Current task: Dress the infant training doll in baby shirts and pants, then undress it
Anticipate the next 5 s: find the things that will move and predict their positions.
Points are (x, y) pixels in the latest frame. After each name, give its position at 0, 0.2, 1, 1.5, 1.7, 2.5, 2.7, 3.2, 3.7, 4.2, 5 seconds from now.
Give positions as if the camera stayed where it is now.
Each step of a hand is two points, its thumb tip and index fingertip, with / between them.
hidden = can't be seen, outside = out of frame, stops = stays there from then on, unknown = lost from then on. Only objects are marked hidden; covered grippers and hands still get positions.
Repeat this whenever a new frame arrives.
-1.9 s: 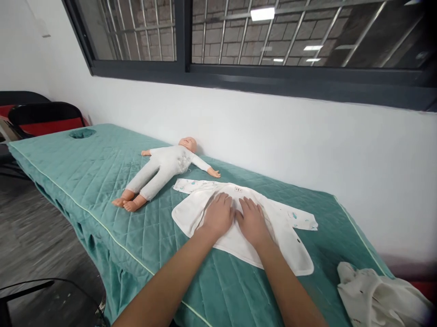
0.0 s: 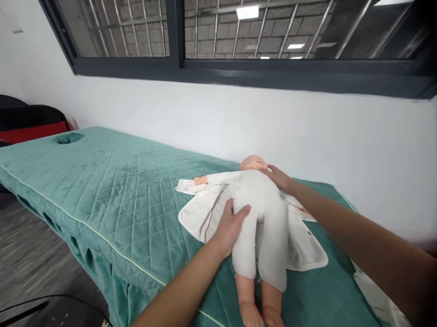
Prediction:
infant training doll: (259, 202) (256, 199) (260, 208) (270, 213) (270, 212) (267, 208) (267, 208) (266, 207) (263, 206) (250, 208) (248, 205)
white printed baby shirt: (217, 207) (217, 207) (223, 215) (227, 219) (226, 217) (228, 217) (228, 217) (227, 215) (230, 215) (227, 208) (255, 194)
left hand: (250, 205)/(241, 196) (240, 200)/(237, 197) (210, 183)/(210, 185) (202, 184)/(204, 181) (203, 181)/(204, 181) (218, 188)/(220, 189) (215, 184)/(217, 185) (214, 184)/(210, 183) (217, 179)/(217, 184) (235, 168)/(236, 177) (254, 222)/(264, 212)
right hand: (256, 167)/(260, 166) (260, 168)/(267, 162) (218, 179)/(218, 174) (222, 188)/(227, 186) (222, 189)/(227, 187) (219, 189)/(224, 186) (220, 186)/(222, 180) (291, 192)/(295, 191) (287, 186)/(289, 184) (275, 190)/(277, 183) (264, 195)/(264, 185)

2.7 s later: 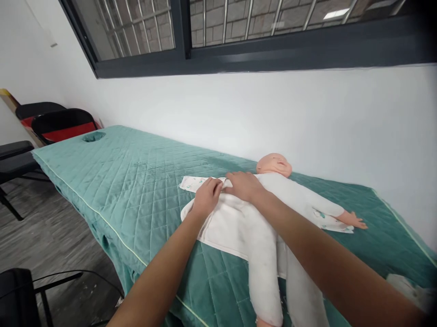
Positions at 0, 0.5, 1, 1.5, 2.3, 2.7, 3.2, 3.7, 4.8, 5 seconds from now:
infant training doll: (278, 213) (279, 212) (275, 211) (258, 212) (255, 209) (254, 215) (255, 214) (251, 211) (244, 217) (244, 217)
white printed baby shirt: (229, 221) (229, 218) (231, 218) (226, 211) (248, 201) (241, 209) (251, 199) (308, 247) (322, 243) (325, 239)
left hand: (219, 184)/(222, 185) (219, 183)/(215, 182) (221, 179)/(221, 183) (241, 167)/(243, 177) (253, 231)/(267, 220) (235, 238)/(238, 229) (246, 215)/(249, 220) (311, 208)/(310, 206) (300, 210)/(302, 201) (298, 206)/(300, 200)
right hand: (225, 186)/(228, 179) (311, 196)/(317, 195) (304, 190)/(309, 187) (289, 193)/(293, 185) (274, 198)/(276, 187) (275, 200)/(276, 189) (275, 201)/(275, 190) (329, 212)/(332, 227) (356, 210)/(363, 219) (366, 207)/(372, 216)

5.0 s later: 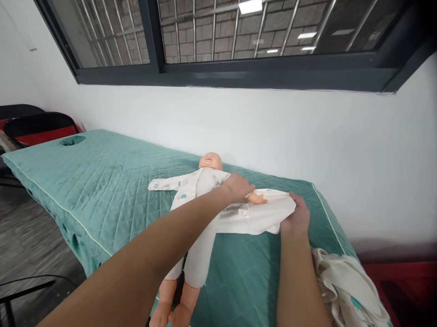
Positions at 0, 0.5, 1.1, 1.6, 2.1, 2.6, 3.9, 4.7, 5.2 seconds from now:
infant training doll: (203, 207) (202, 206) (199, 205) (195, 197) stops
white printed baby shirt: (249, 216) (246, 215) (242, 212) (227, 196) (200, 196) (187, 191) (199, 199) (214, 190) (216, 192)
left hand: (244, 196)/(247, 192) (246, 195)/(244, 193) (243, 195)/(243, 186) (225, 170)/(229, 172) (199, 170)/(205, 169) (166, 221)/(174, 211) (173, 189)/(181, 191) (169, 166)/(173, 166) (162, 168)/(163, 167)

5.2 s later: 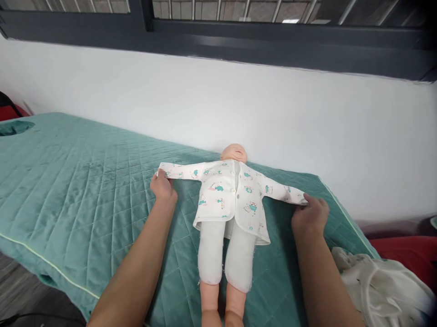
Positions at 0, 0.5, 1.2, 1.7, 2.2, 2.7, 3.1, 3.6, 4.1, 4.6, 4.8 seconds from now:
white printed baby shirt: (232, 194) (232, 194) (235, 204) (236, 194) (191, 198) stops
white printed baby pants: (382, 291) (382, 291) (382, 291) (382, 291) (382, 291) (379, 307) outside hidden hidden hidden hidden

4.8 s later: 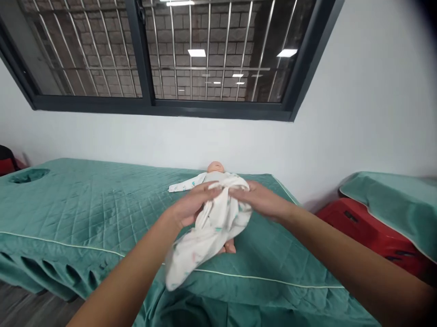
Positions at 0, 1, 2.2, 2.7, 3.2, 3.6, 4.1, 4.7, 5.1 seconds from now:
white printed baby pants: (215, 223) (220, 247) (220, 233) (221, 219) (216, 221) (217, 222) (218, 223) (216, 226) (214, 230)
left hand: (227, 190)/(231, 191) (229, 219)/(229, 220) (234, 202)/(232, 205) (230, 192)/(228, 192) (213, 197)/(213, 197) (214, 191)/(215, 196) (219, 192)/(219, 199) (217, 196)/(222, 201) (215, 202)/(219, 204)
right hand: (228, 191)/(223, 196) (235, 224)/(228, 225) (240, 213)/(239, 213) (238, 201)/(238, 202) (214, 203)/(214, 198) (217, 196)/(218, 198) (217, 197)/(212, 201) (216, 201)/(211, 203) (217, 209)/(212, 210)

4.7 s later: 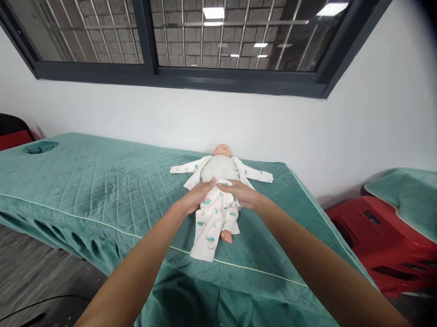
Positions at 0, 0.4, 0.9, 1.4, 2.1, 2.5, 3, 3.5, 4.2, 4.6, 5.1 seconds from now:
white printed baby pants: (215, 213) (213, 217) (220, 224) (226, 241) (223, 237) (218, 234) (212, 232) (210, 221) (213, 217) (211, 215) (212, 208)
left hand: (220, 181)/(224, 187) (217, 187)/(220, 190) (219, 197)/(221, 196) (212, 238)/(210, 235) (206, 226)/(207, 232) (200, 216)/(204, 221) (194, 197)/(195, 208) (197, 180)/(196, 191) (203, 207)/(204, 215) (196, 200)/(195, 210) (198, 192)/(196, 198)
right hand: (218, 186)/(212, 188) (217, 196)/(212, 196) (212, 193)/(214, 196) (217, 207)/(214, 208) (218, 209)/(215, 208) (216, 212)/(218, 210) (211, 214)/(215, 212) (214, 204)/(214, 204) (214, 194)/(213, 197) (212, 207)/(208, 204) (215, 193)/(217, 196)

